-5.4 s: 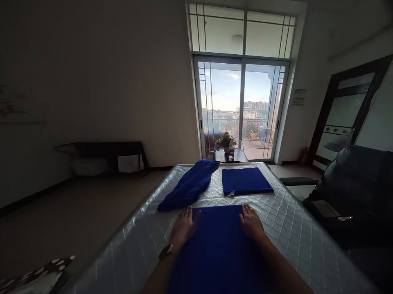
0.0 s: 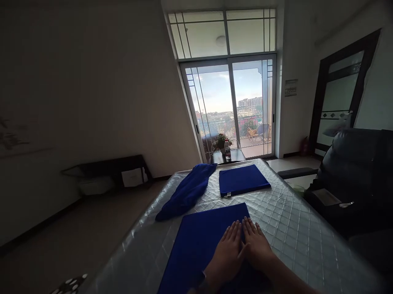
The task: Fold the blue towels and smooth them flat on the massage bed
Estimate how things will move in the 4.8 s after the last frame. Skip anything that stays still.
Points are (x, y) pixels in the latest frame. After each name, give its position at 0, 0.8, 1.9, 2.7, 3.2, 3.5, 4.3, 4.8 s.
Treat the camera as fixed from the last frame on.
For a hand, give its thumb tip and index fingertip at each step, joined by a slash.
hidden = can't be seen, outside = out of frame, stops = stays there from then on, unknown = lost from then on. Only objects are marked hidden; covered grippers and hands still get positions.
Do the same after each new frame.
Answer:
folded blue towel: (209, 247) (215, 247) (211, 245) (209, 238) (208, 236) (218, 237) (214, 240) (215, 242)
left hand: (248, 250)/(244, 226) (190, 234)/(184, 225) (183, 228)/(184, 237) (249, 231)/(255, 228) unknown
right hand: (238, 240)/(238, 224) (237, 235)/(242, 220) (234, 215)/(238, 204) (238, 216)/(239, 205) (239, 217)/(238, 205) (236, 215)/(239, 204) stops

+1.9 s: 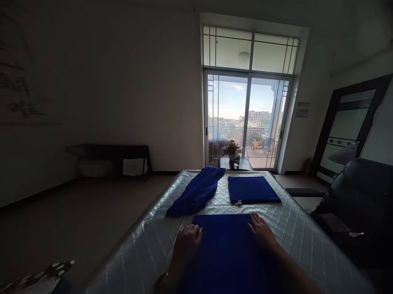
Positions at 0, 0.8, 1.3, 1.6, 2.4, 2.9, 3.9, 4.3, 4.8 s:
folded blue towel: (226, 252) (226, 244) (222, 242) (232, 245) (227, 247) (228, 250) stops
left hand: (201, 229)/(200, 238) (270, 243)/(275, 241) unknown

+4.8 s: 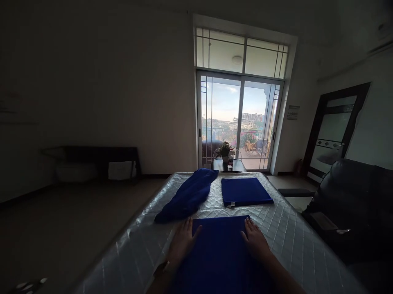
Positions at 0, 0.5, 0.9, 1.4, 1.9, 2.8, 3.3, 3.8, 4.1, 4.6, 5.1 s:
left hand: (201, 226)/(190, 219) (201, 227)/(191, 219) (200, 227)/(191, 219) (256, 235)/(253, 223) (204, 230)/(197, 222) (203, 232)/(191, 223) (203, 232)/(193, 223) (203, 231)/(193, 223) (246, 227)/(243, 221) unknown

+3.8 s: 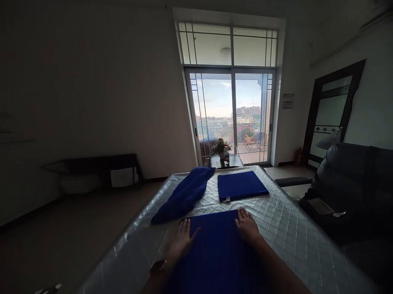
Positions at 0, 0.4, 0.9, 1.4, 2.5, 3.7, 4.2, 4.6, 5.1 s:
left hand: (197, 227)/(189, 220) (238, 219)/(236, 214) unknown
right hand: (236, 219)/(238, 209) (237, 221)/(238, 210) (236, 219)/(239, 209) (236, 219)/(239, 209) (234, 228)/(238, 216) (238, 233)/(236, 219) (236, 228)/(239, 216) stops

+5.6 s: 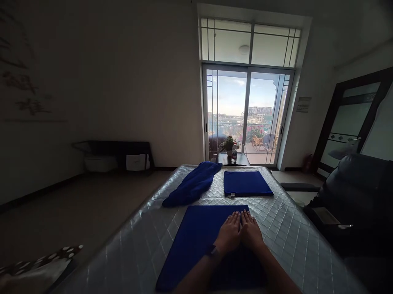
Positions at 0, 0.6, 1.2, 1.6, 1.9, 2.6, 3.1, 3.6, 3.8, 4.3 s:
left hand: (245, 226)/(242, 215) (200, 225)/(194, 214) (201, 225)/(195, 214) (200, 225)/(194, 214) (205, 225)/(195, 214) (243, 214)/(241, 204) (202, 215)/(197, 207) stops
right hand: (241, 225)/(241, 213) (238, 222)/(242, 212) (235, 216)/(240, 207) (236, 215)/(241, 206) (237, 215)/(242, 206) (239, 217)/(240, 206) (237, 215)/(242, 206) (237, 215)/(241, 206) (237, 215)/(241, 206) (237, 227)/(243, 216)

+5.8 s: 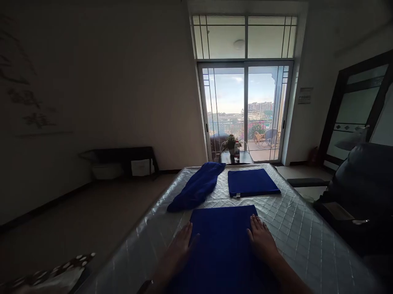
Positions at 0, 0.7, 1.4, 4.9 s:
left hand: (197, 236)/(193, 224) (197, 237)/(190, 225) (224, 251)/(222, 230) (200, 269)/(197, 248)
right hand: (248, 230)/(251, 218) (248, 235)/(249, 222) (252, 254)/(253, 237) (246, 237)/(250, 223)

